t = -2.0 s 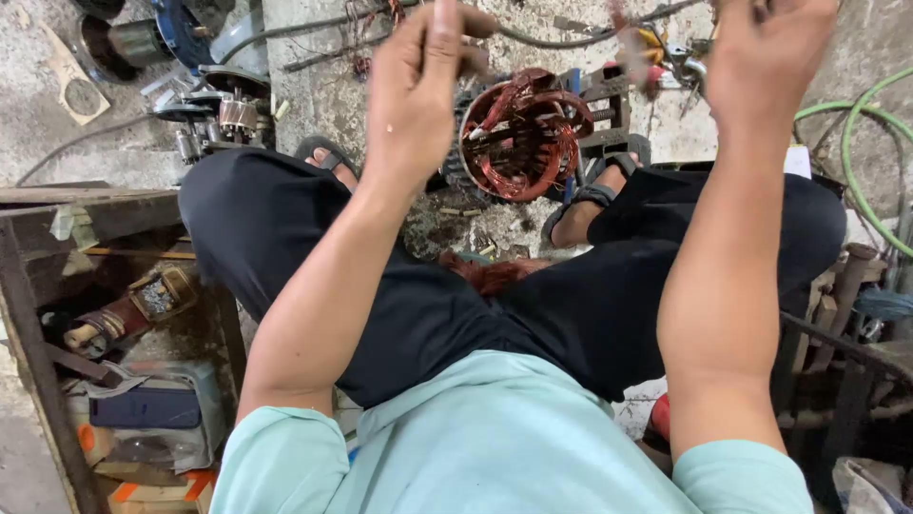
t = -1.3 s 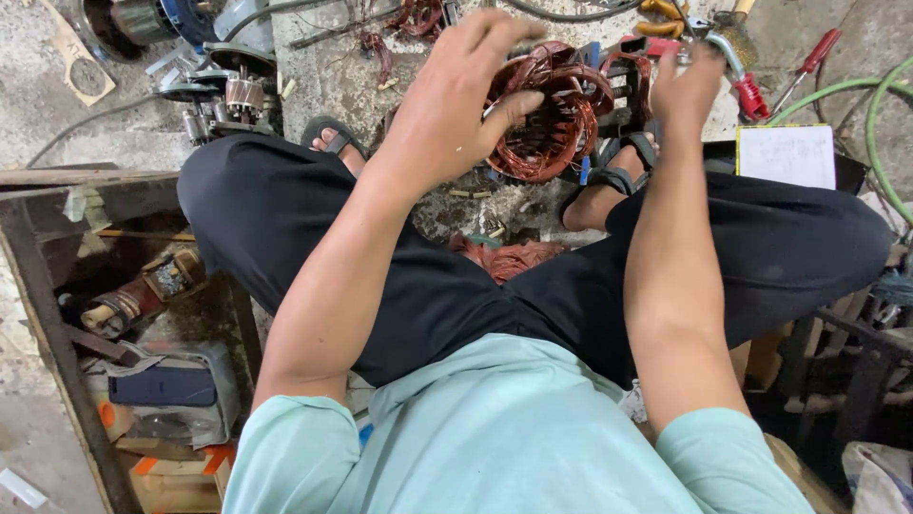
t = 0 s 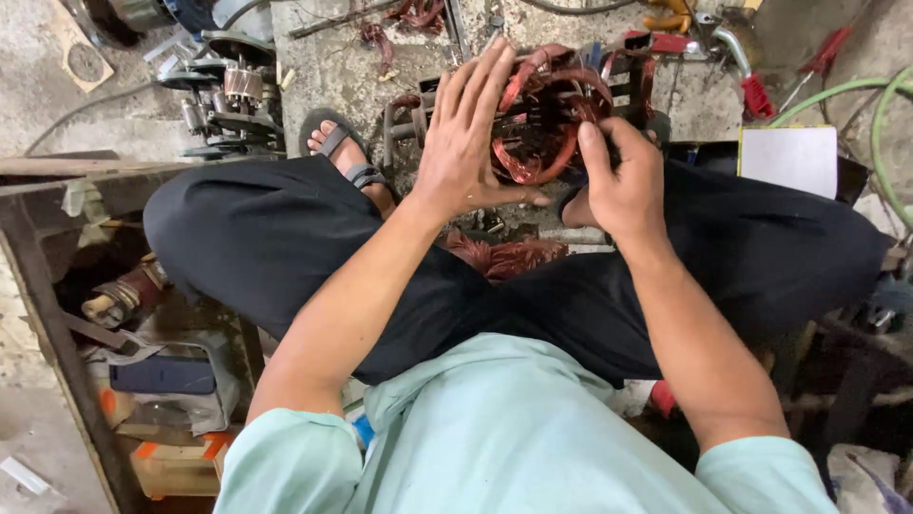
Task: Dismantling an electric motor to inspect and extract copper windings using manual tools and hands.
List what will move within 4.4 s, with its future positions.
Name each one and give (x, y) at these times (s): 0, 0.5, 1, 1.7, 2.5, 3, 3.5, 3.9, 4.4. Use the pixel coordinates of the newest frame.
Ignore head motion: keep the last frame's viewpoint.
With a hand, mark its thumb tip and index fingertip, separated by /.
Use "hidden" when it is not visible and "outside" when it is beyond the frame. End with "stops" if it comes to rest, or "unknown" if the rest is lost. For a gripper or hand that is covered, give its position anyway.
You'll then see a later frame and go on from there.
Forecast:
long copper wire bundle: (585, 111) (737, 98) (617, 120) (619, 110) (551, 2) outside outside outside outside
white insulation sleeve: hidden hidden (595, 41) (686, 40) outside outside outside outside hidden
left hand: (557, 204)/(504, 61) (540, 174)/(501, 64) (539, 104)/(547, 42) (551, 76)/(590, 75) outside outside outside outside outside
right hand: (583, 128)/(588, 158) (857, 35)/(828, 60) (627, 135)/(620, 117) (552, 155)/(590, 139) (549, 14)/(594, 17) (577, 32)/(577, 12) outside outside outside

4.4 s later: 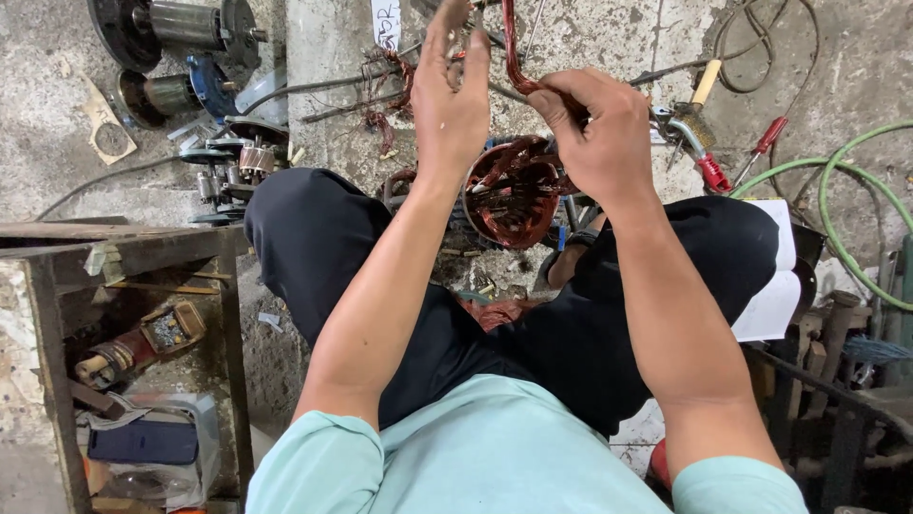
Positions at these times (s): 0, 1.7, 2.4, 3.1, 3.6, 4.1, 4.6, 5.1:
long copper wire bundle: (525, 84) (513, 56) (476, 87) (473, 90) (554, 99) (487, 155) (451, 222) (461, 240)
left hand: (486, 42)/outside (472, 20)/(471, 16) (444, 13)/(450, 51) (439, 21)/(437, 63) (547, 123)/(549, 107) (495, 193)/(475, 194) (457, 270)/(456, 273) (459, 278)/(448, 288)
right hand: (528, 97)/(532, 87) (508, 90)/(503, 61) (546, 70)/(539, 22) (546, 67)/(541, 38) unknown

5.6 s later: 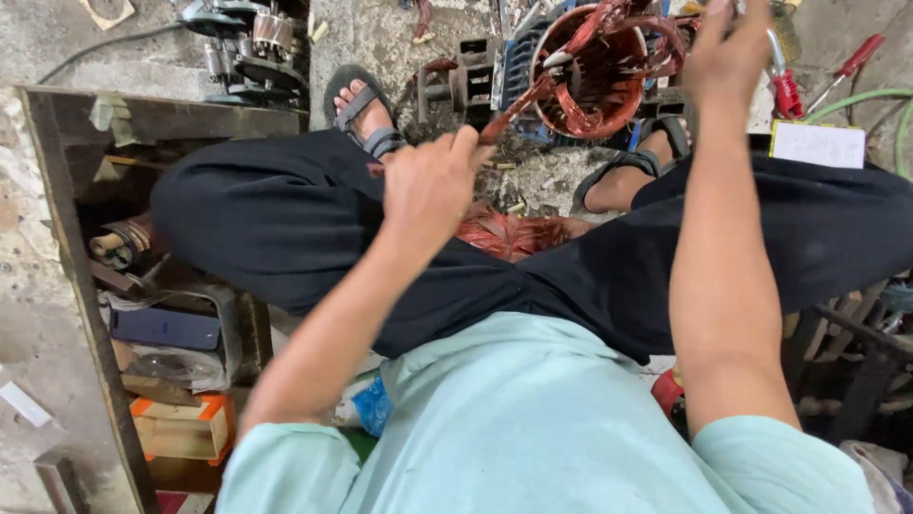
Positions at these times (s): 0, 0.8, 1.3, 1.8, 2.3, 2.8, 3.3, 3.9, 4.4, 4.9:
long copper wire bundle: (495, 128) (486, 130) (484, 126) (489, 144) (492, 159) (502, 152) stops
steel hammer: (730, 17) (597, 163) (581, 149) (565, 129) (568, 146) (566, 137) (575, 155) (574, 150) (564, 130) (574, 151)
left hand: (489, 147)/(464, 159) (441, 131)/(443, 134) (435, 118)/(452, 123) (473, 160)/(452, 158) (474, 179)/(459, 174) (476, 171)/(473, 166) (482, 162)/(474, 187) (479, 151)/(474, 199) (476, 167)/(464, 164) (486, 166)/(473, 183)
right hand: (727, 3)/outside (604, 209)/(600, 176) (588, 193)/(583, 159) (581, 177)/(571, 138) (583, 193)/(572, 162) (589, 191)/(571, 157) (590, 199)/(575, 171) (591, 193)/(575, 161) (586, 179)/(568, 143) (590, 194)/(579, 164)

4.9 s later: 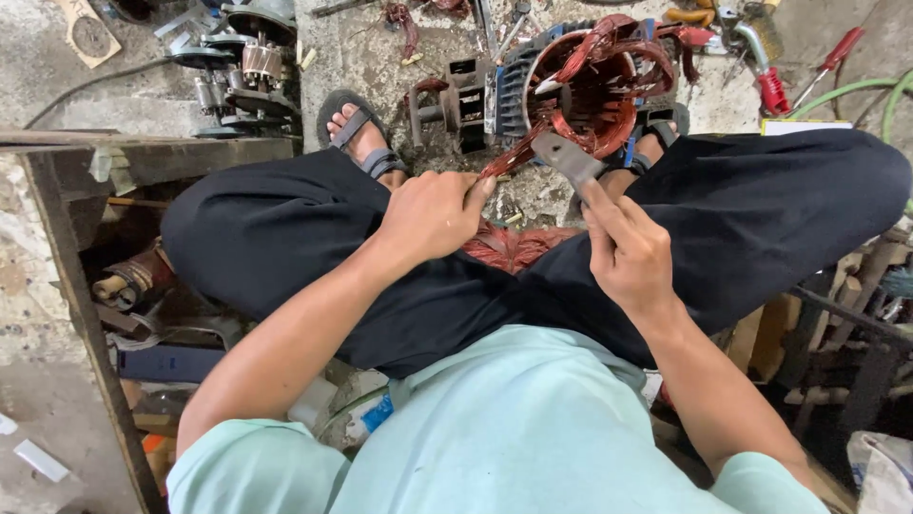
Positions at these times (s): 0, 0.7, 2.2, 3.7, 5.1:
long copper wire bundle: (499, 166) (500, 164) outside outside outside
steel hammer: (575, 168) (606, 151) hidden hidden hidden
left hand: (488, 187)/(475, 203) (489, 185)/(471, 190) (746, 67)/(695, 130) outside/(715, 30) outside/(670, 9)
right hand: (593, 209)/(581, 181) (630, 194)/(626, 159) outside outside outside

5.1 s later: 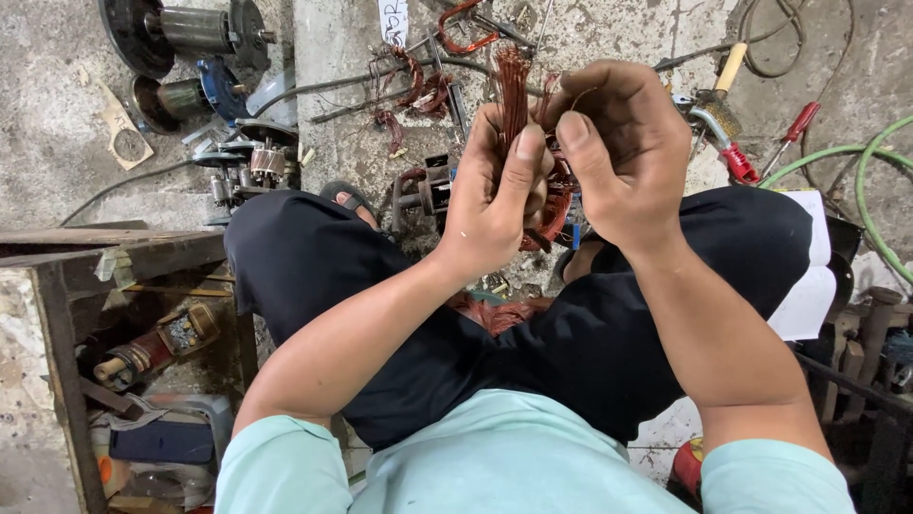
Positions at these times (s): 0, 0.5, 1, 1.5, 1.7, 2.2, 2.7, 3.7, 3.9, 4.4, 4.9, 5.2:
long copper wire bundle: (512, 114) (514, 110) (517, 114) (520, 111) (521, 111) (509, 103) (513, 106) (521, 110) (523, 111) (517, 110) (486, 100) (498, 106)
left hand: (534, 140)/(534, 143) (534, 140)/(541, 141) (536, 148)/(533, 157) (539, 144)/(538, 149) (539, 142)/(540, 146) (532, 133)/(522, 147) (535, 137)/(525, 145) (543, 140)/(535, 150) (543, 139)/(536, 149) (538, 140)/(528, 150) (517, 126)/(532, 117) (527, 130)/(533, 127)
right hand: (566, 118)/(568, 88) (578, 125)/(599, 115) (590, 122)/(590, 73) (580, 126)/(585, 79) (579, 125)/(596, 82) (571, 119)/(618, 76) (570, 119)/(602, 82) (583, 111)/(620, 123) (578, 114)/(618, 125) (592, 111)/(639, 99) (583, 127)/(585, 86) (561, 131)/(591, 62)

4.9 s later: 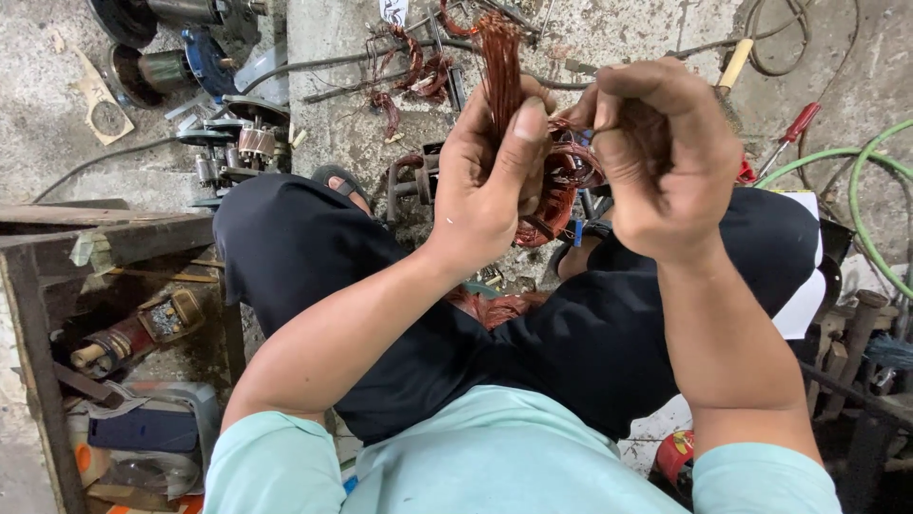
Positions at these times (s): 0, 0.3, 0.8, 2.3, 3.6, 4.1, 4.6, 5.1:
long copper wire bundle: (502, 89) (515, 96) (523, 98) (546, 111) (563, 114) (547, 103) stops
left hand: (536, 118)/(550, 109) (546, 123)/(551, 119) (553, 124)/(556, 119) (569, 139)/(568, 142) (572, 145)/(581, 126) (561, 129)/(565, 124) stops
right hand: (604, 122)/(611, 78) (581, 126)/(623, 52) (602, 118)/(653, 107) (597, 115)/(621, 73) (603, 129)/(635, 103) (599, 110)/(622, 41) (597, 114)/(624, 46) (589, 113)/(608, 61)

